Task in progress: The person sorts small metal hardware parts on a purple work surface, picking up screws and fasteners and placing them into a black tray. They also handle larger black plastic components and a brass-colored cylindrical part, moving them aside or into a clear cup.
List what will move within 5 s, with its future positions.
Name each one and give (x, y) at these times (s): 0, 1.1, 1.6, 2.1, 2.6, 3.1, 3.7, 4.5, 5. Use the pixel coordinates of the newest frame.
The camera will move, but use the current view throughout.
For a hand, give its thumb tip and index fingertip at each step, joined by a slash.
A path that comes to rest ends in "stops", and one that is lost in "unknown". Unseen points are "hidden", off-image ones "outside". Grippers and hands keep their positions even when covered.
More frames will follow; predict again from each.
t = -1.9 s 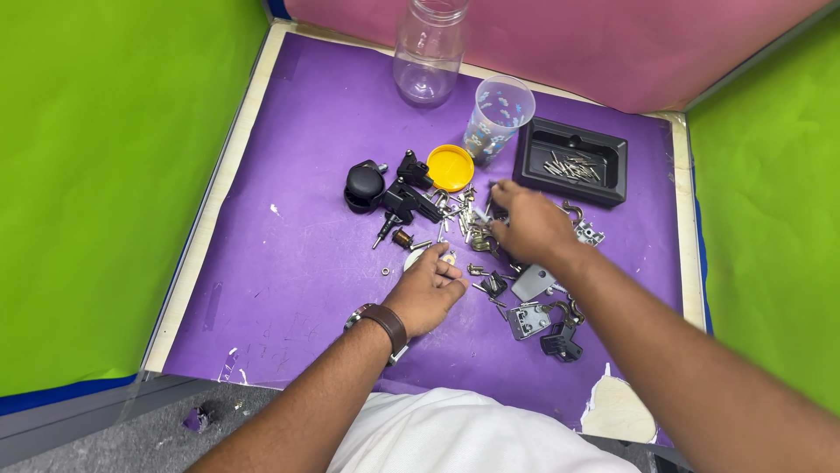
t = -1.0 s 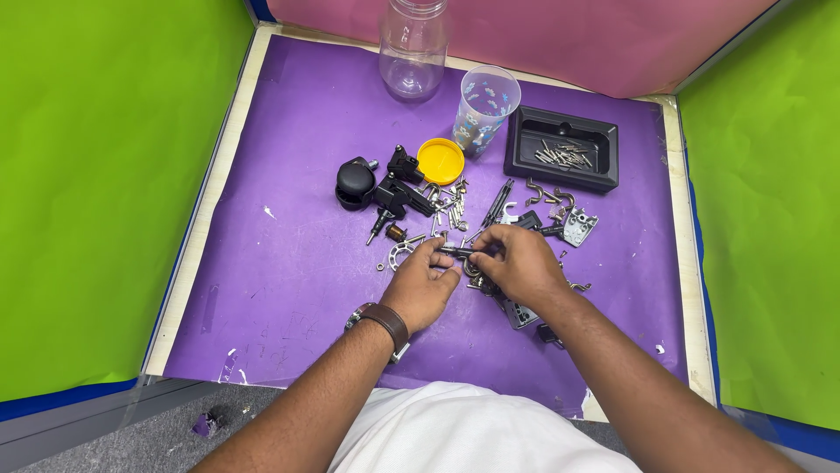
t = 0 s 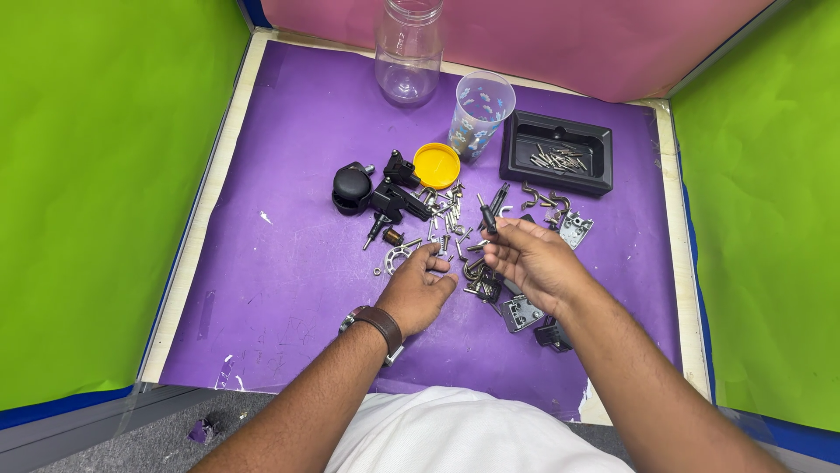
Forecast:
black dowel pin with metal tip: (488, 217) (508, 129) (492, 101) hidden hidden hidden hidden hidden hidden
black dowel pin with metal tip: (543, 234) (543, 234) (543, 234) (543, 234) (543, 234) (536, 235) (562, 235) (482, 244) (485, 235)
left hand: (455, 278)/(437, 245) (453, 279)/(440, 243) (453, 279)/(440, 243) (449, 282)/(438, 246) (449, 280)/(437, 244) (447, 279)/(435, 243) (446, 279)/(434, 243) (474, 238)/(473, 229) (463, 231)/(467, 233)
right hand: (501, 224)/(490, 228) (521, 133)/(514, 142) (512, 87)/(504, 99) (532, 212)/(527, 212) (539, 262)/(543, 242) (552, 256)/(553, 231) (554, 242)/(557, 225) (484, 263)/(480, 233) (493, 244)/(493, 228)

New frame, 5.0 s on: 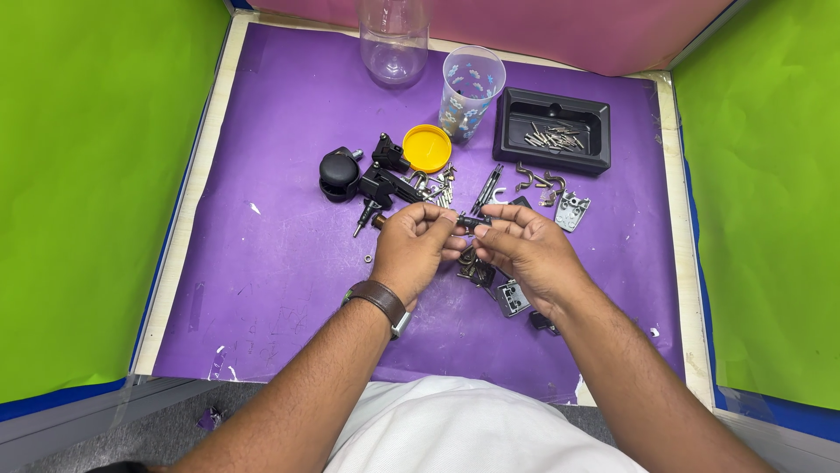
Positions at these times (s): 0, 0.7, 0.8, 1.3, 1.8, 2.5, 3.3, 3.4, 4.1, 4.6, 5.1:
black dowel pin with metal tip: (471, 221) (500, 117) (500, 104) hidden hidden hidden hidden hidden hidden hidden hidden
black dowel pin with metal tip: (365, 217) (365, 217) (365, 217) (365, 217) (365, 217) (365, 217) (365, 217) (365, 217) (373, 210) (378, 205) (388, 214)
perforated silver metal ring: (390, 244) (390, 244) (390, 244) (390, 244) (397, 236) (407, 226) stops
left hand: (453, 217)/(457, 219) (451, 278)/(444, 258) (450, 279)/(443, 259) (449, 279)/(442, 259) (415, 267)/(414, 228) (413, 274)/(407, 221) (437, 284)/(438, 280) (432, 274)/(436, 271) (400, 245)/(399, 200) (367, 223)/(371, 190) (378, 225)/(384, 210)
right hand: (484, 229)/(484, 213) (523, 126)/(527, 123) (521, 107)/(527, 109) (512, 96)/(516, 95) (488, 262)/(489, 251) (503, 292)/(504, 263) (496, 299)/(501, 276) (499, 286)/(501, 268) (516, 279)/(524, 256) (527, 279)/(533, 258) (501, 279)/(505, 255)

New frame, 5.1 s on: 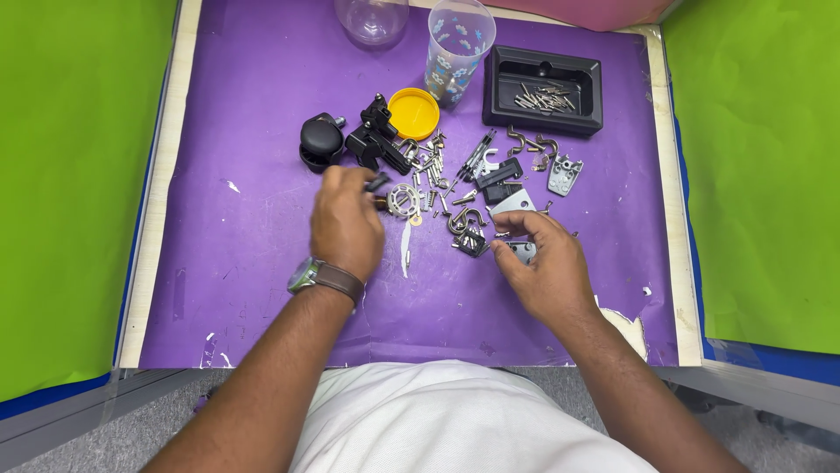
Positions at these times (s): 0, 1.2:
black dowel pin with metal tip: (375, 183) (459, 187)
left hand: (365, 196)/(371, 180) (429, 212)/(427, 208)
right hand: (495, 246)/(498, 221) (472, 196)/(467, 187)

